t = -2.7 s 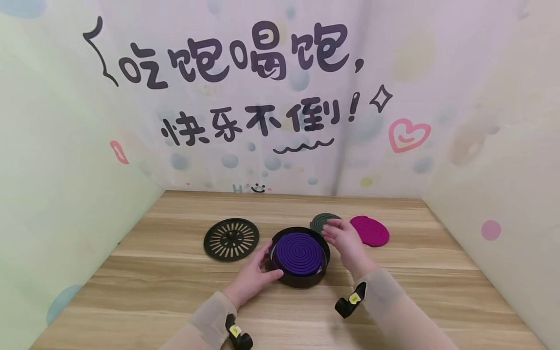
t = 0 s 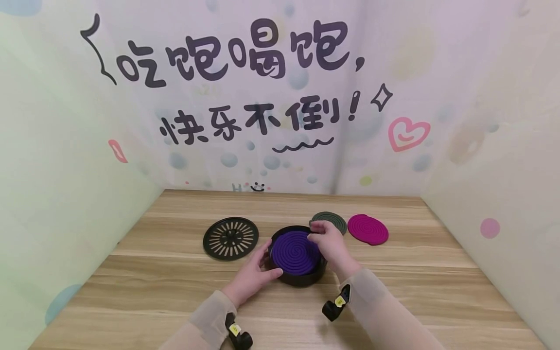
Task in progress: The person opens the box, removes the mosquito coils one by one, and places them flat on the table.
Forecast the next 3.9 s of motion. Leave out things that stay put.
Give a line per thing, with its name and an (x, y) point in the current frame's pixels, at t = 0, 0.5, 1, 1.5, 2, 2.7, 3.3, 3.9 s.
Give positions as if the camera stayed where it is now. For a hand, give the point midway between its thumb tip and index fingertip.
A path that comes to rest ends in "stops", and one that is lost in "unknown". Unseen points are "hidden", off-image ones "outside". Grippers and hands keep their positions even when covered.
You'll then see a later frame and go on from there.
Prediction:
purple mosquito coil: (295, 252) (294, 251) (293, 251) (292, 251) (292, 251) (294, 247) (300, 241) (329, 227)
right hand: (309, 229) (309, 231) (304, 233) (302, 235) (300, 236) (303, 236) (311, 231) (339, 221)

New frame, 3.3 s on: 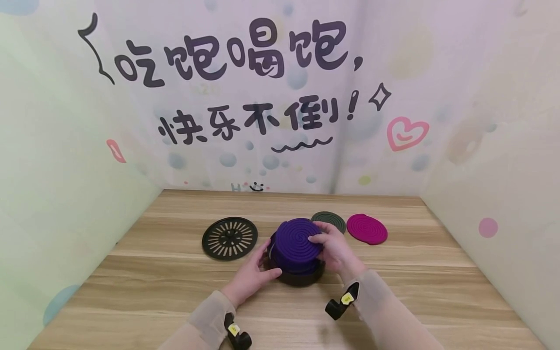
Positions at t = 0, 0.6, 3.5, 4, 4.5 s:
purple mosquito coil: (299, 240) (329, 227) (413, 235) stops
right hand: (310, 231) (338, 220) (412, 246) (414, 247) (417, 250)

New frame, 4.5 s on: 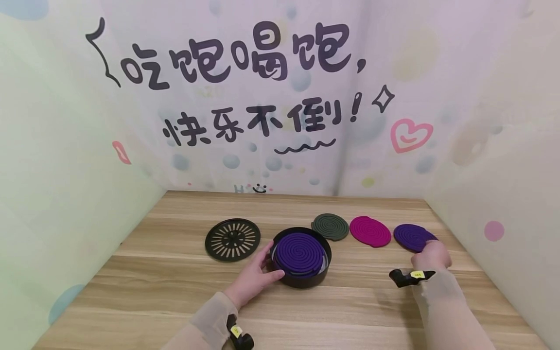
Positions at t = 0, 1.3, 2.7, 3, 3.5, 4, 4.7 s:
right hand: (421, 252) (411, 235) (313, 227) (309, 229) stops

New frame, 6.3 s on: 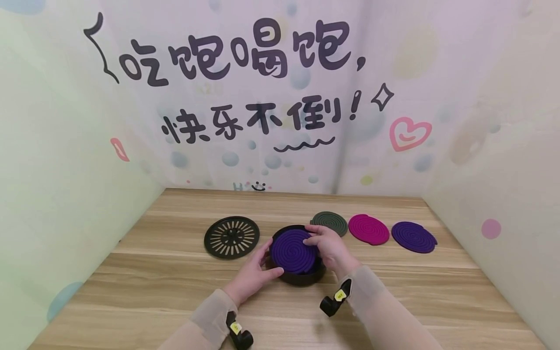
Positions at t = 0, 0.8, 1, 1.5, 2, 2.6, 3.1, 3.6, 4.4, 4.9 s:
purple mosquito coil: (293, 251) (294, 250) (294, 249) (303, 239) (321, 234) (347, 234) (360, 244) (355, 256) stops
right hand: (303, 235) (300, 236) (302, 234) (314, 226) (332, 222) (358, 225) (369, 235) (364, 246) stops

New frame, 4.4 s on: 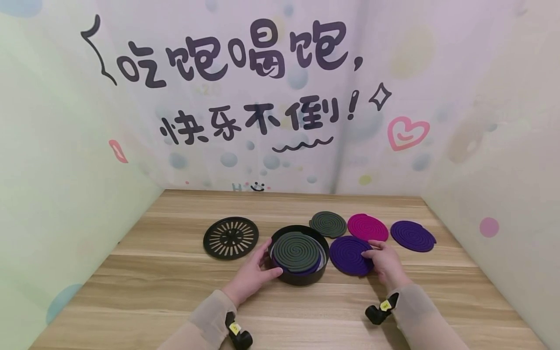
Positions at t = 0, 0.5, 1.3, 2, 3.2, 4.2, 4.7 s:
right hand: (365, 248) (366, 248) (370, 247) (372, 243) (328, 223) (305, 231) (304, 232)

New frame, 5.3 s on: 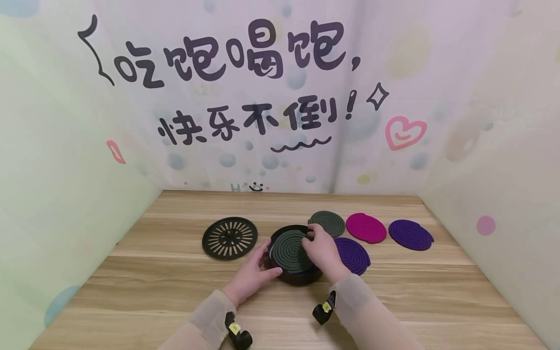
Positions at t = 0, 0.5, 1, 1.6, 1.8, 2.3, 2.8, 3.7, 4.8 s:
dark green mosquito coil: (293, 251) (294, 251) (294, 250) (293, 249) (293, 249) (292, 250) (292, 250) (291, 249) (310, 237)
right hand: (304, 231) (304, 230) (306, 228) (303, 232) (302, 233) (301, 232) (300, 232) (297, 234) (319, 226)

